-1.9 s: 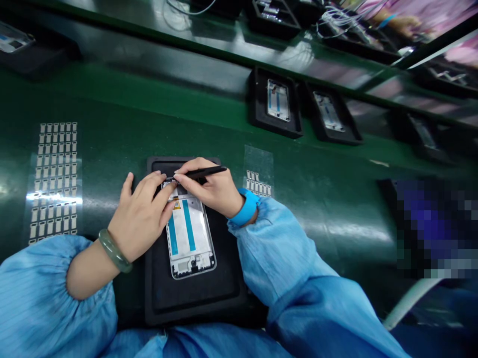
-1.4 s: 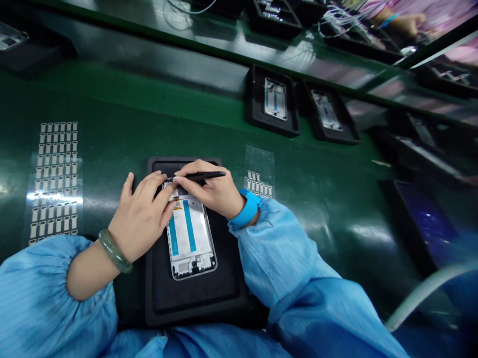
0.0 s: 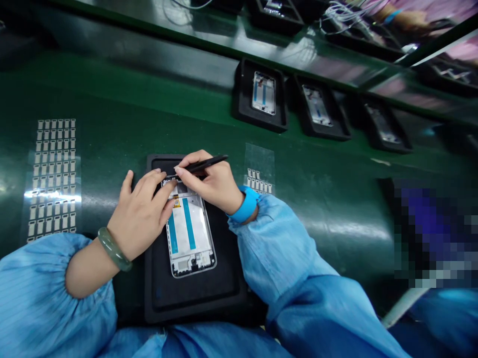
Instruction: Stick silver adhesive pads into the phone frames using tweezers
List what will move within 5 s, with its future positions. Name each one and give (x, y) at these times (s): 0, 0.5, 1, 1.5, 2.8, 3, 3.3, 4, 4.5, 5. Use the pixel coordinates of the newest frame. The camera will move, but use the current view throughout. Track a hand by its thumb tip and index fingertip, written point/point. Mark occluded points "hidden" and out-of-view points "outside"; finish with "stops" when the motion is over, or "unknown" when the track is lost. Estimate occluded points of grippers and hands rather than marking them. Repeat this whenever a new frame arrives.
black tweezers: (199, 166) (195, 165) (199, 164) (196, 164) (196, 160) (200, 158) (197, 159) (195, 160) (198, 154) (193, 155)
left hand: (171, 200)/(177, 181) (171, 200)/(176, 182) (171, 200)/(175, 183) (171, 200)/(175, 183) (172, 201)/(175, 183) (172, 201)/(174, 183) (179, 208)/(176, 184) (179, 211)/(175, 184) (174, 206)/(174, 184) (176, 205)/(174, 184)
right hand: (179, 170)/(179, 169) (176, 169)/(177, 169) (182, 167)/(182, 166) (180, 167)/(178, 166) (178, 166)/(178, 163) (181, 165)/(182, 162) (179, 166)/(178, 163) (178, 167)/(176, 165) (182, 162)/(180, 160) (179, 163)/(177, 159)

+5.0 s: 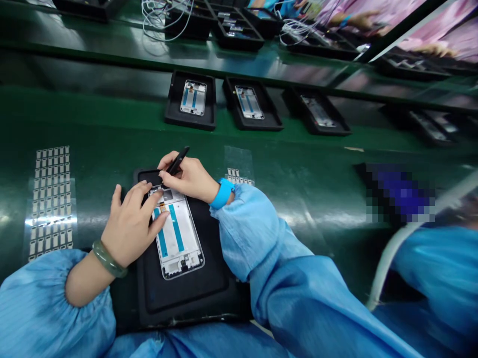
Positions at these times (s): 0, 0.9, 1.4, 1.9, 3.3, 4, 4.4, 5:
black tweezers: (174, 165) (234, 131) (252, 140) (249, 140) (259, 162) (265, 158) (207, 169) (197, 171)
black tray with phone frame: (181, 242) (179, 246) (154, 191) (95, 86) (86, 86) stops
black tray with phone frame: (192, 99) (192, 99) (192, 99) (192, 99) (182, 229) (181, 242) stops
small silver adhesive pad: hidden hidden hidden hidden (233, 172) (237, 168) (181, 187) (170, 186)
left hand: (164, 212)/(162, 193) (197, 224)/(186, 207) (185, 187)/(168, 186) (93, 101)/(89, 113) (208, 296)/(205, 277) (227, 201)/(226, 190) (183, 190)/(177, 200) (161, 214)/(162, 199)
right hand: (162, 174)/(160, 170) (215, 131)/(216, 133) (239, 137)/(238, 139) (238, 134)/(239, 137) (245, 159)/(248, 160) (251, 151)/(250, 153) (190, 169)/(193, 168) (176, 173)/(182, 174)

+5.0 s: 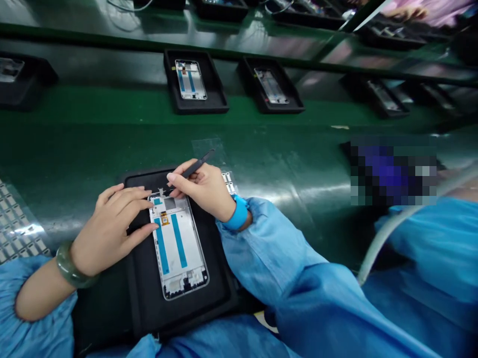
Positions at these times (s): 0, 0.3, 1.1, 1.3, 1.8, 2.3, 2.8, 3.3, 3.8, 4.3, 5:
black tweezers: (190, 172) (188, 176) (187, 178) (187, 178) (198, 164) (184, 175) (180, 176) (181, 178) stops
left hand: (154, 225)/(153, 207) (154, 226)/(153, 209) (155, 227)/(153, 210) (154, 226)/(157, 207) (155, 222)/(162, 204) stops
right hand: (166, 178)/(173, 177) (164, 186)/(172, 184) (165, 184)/(170, 185) (164, 184)/(169, 185) (169, 174)/(174, 170) (163, 182)/(163, 174) (162, 183)/(161, 177) (163, 184)/(160, 178) (164, 186)/(160, 182) stops

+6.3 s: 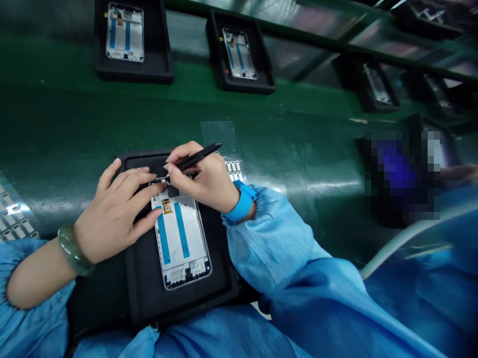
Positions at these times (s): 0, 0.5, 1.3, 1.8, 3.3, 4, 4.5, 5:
black tweezers: (191, 161) (184, 174) (189, 163) (202, 152) (279, 148) (273, 146) (265, 144) (272, 143)
black tray with phone frame: (181, 237) (181, 237) (181, 237) (181, 237) outside outside outside hidden
black tray with phone frame: (131, 35) (131, 35) (131, 35) (131, 35) (131, 35) (107, 24) (175, 215) (187, 233)
left hand: (157, 209)/(164, 188) (158, 209)/(163, 190) (159, 209)/(165, 189) (158, 205)/(165, 191) outside (96, 69)/(88, 69) (192, 287)/(181, 293) (246, 217)/(241, 189)
right hand: (169, 168)/(167, 165) (168, 174)/(162, 174) (167, 169)/(166, 165) (185, 151)/(177, 151) (267, 141)/(261, 138) (260, 139)/(258, 143) (247, 139)/(247, 145) (257, 137)/(253, 140)

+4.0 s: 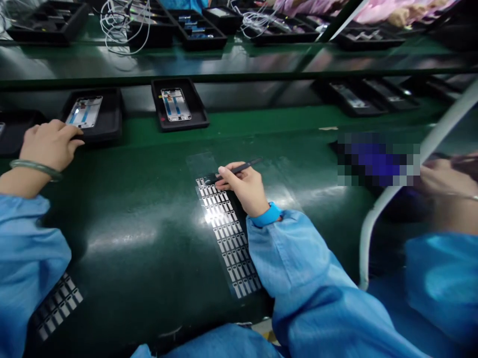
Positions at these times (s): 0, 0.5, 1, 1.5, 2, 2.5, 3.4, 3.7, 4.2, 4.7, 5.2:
black tweezers: (233, 172) (228, 170) (230, 170) (207, 182) (189, 184) (164, 190) (162, 193) (162, 194) (161, 187) (157, 196) (159, 201)
black tray with phone frame: (90, 115) (150, 247) (165, 261) stops
small silver adhesive pad: (204, 182) (204, 182) (208, 187) (173, 206) (155, 210) (141, 214) stops
left hand: (86, 139)/(83, 137) (171, 323)/(161, 331) (222, 241)/(216, 213) (174, 207)/(173, 210) (149, 219)/(148, 207) (143, 246)/(136, 227) (142, 248)/(140, 228) (138, 245)/(144, 226) (141, 242)/(145, 223) stops
right hand: (219, 168)/(223, 170) (211, 169)/(215, 173) (216, 168)/(216, 169) (185, 181)/(187, 182) (161, 191)/(167, 188) (142, 200)/(151, 197) (140, 203)/(148, 204) (139, 205)/(148, 204) (138, 198)/(145, 194) (138, 204)/(142, 203) (140, 206)/(141, 207)

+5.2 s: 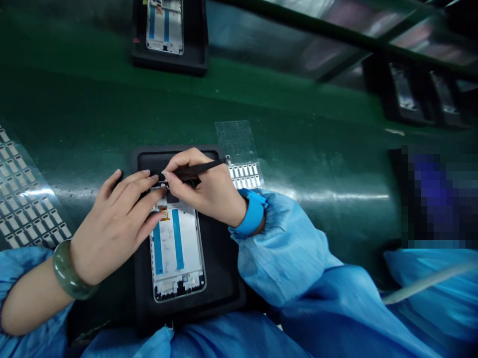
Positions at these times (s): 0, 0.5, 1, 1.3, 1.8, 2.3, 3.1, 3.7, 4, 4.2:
black tweezers: (194, 171) (195, 169) (198, 167) (195, 167) (195, 171) (187, 168) (229, 147) (285, 68) (315, 64) (299, 125)
black tray with phone frame: (184, 237) (184, 237) (184, 237) (184, 237) (184, 237) (184, 237) (184, 237) (203, 95) (231, 25) (237, 30)
black tray with phone frame: (170, 27) (170, 27) (170, 27) (170, 27) (170, 27) (170, 27) (170, 27) (170, 27) (170, 27) outside
left hand: (161, 213)/(165, 191) (161, 212)/(165, 190) (161, 213)/(167, 190) (161, 212)/(166, 189) (161, 213)/(167, 190) (162, 219)/(167, 191) (156, 213)/(166, 193) (86, 106)/(71, 73) (90, 47)/(80, 35) (92, 45)/(81, 47)
right hand: (169, 173)/(169, 174) (168, 174)/(167, 174) (168, 173)/(171, 172) (165, 173)/(169, 173) (164, 176)/(166, 174) (161, 174)/(163, 171) (189, 153)/(179, 153) (272, 77)/(274, 86) (302, 59)/(284, 88) (283, 114)/(266, 128)

